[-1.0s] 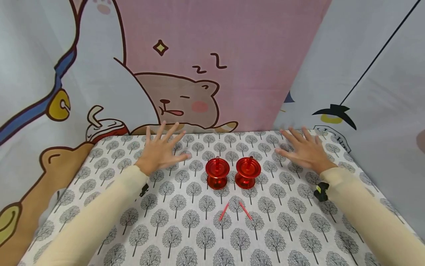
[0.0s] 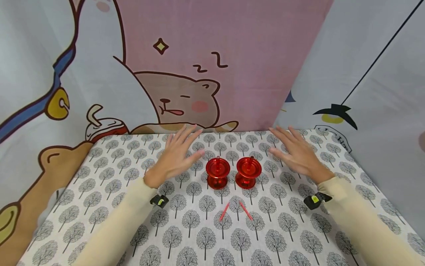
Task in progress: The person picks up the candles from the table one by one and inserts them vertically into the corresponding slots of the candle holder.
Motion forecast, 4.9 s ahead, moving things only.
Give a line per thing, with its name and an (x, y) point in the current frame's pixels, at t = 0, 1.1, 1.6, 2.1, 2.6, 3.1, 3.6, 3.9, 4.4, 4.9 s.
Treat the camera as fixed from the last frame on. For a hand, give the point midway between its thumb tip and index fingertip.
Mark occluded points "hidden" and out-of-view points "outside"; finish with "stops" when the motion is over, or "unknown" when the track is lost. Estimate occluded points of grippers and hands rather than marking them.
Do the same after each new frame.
left hand: (208, 139) (220, 157) (223, 163) stops
right hand: (275, 138) (270, 139) (265, 153) (253, 173) (244, 193) (236, 204) (231, 206) (232, 204) (228, 210) (229, 206)

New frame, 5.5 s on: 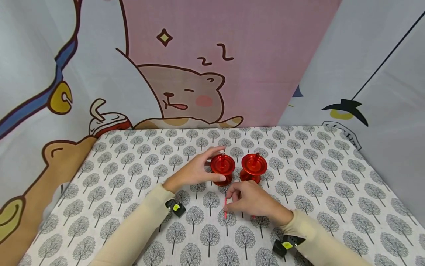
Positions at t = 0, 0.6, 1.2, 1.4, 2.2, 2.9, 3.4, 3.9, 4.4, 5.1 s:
thin red candle: (226, 207) (226, 207) (227, 206) (226, 206) (226, 209) (226, 213) (227, 206) (224, 202) (225, 196) (227, 195)
right hand: (231, 205) (230, 206) (230, 208) (231, 209) (234, 213) (236, 214) (236, 209) (230, 204) (231, 199) (232, 198)

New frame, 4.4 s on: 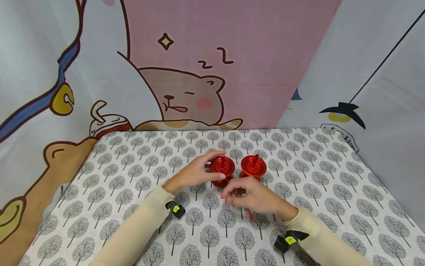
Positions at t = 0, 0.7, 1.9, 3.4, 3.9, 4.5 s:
thin red candle: (224, 197) (226, 196) (223, 177) (225, 149) stops
right hand: (231, 200) (231, 199) (228, 182) (230, 153) (230, 150) (231, 149)

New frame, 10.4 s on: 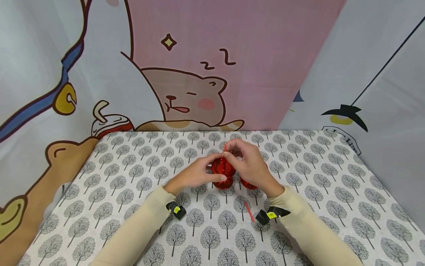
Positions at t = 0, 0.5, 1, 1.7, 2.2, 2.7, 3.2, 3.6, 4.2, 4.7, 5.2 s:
left hand: (231, 165) (230, 165) (230, 165) (229, 165) (228, 163) (223, 145) (226, 140) (252, 164) (258, 161) stops
right hand: (229, 154) (228, 153) (240, 139) (256, 144) (266, 166) (256, 188) (256, 202) (259, 212) (257, 214) stops

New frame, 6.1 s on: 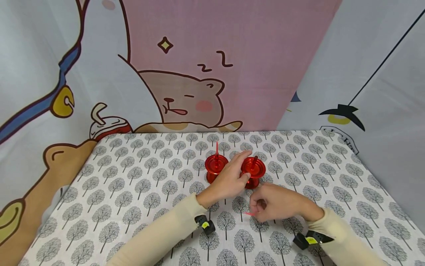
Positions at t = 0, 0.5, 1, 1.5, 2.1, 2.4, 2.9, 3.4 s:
thin red candle: (250, 214) (266, 196) (271, 179) (272, 160) (271, 152) (270, 152) (267, 154) (264, 157)
left hand: (256, 162) (257, 163) (260, 165) (261, 165) (261, 165) (262, 167) stops
right hand: (263, 217) (279, 201) (279, 185) (277, 164) (275, 156) (274, 156) (271, 158) (269, 160)

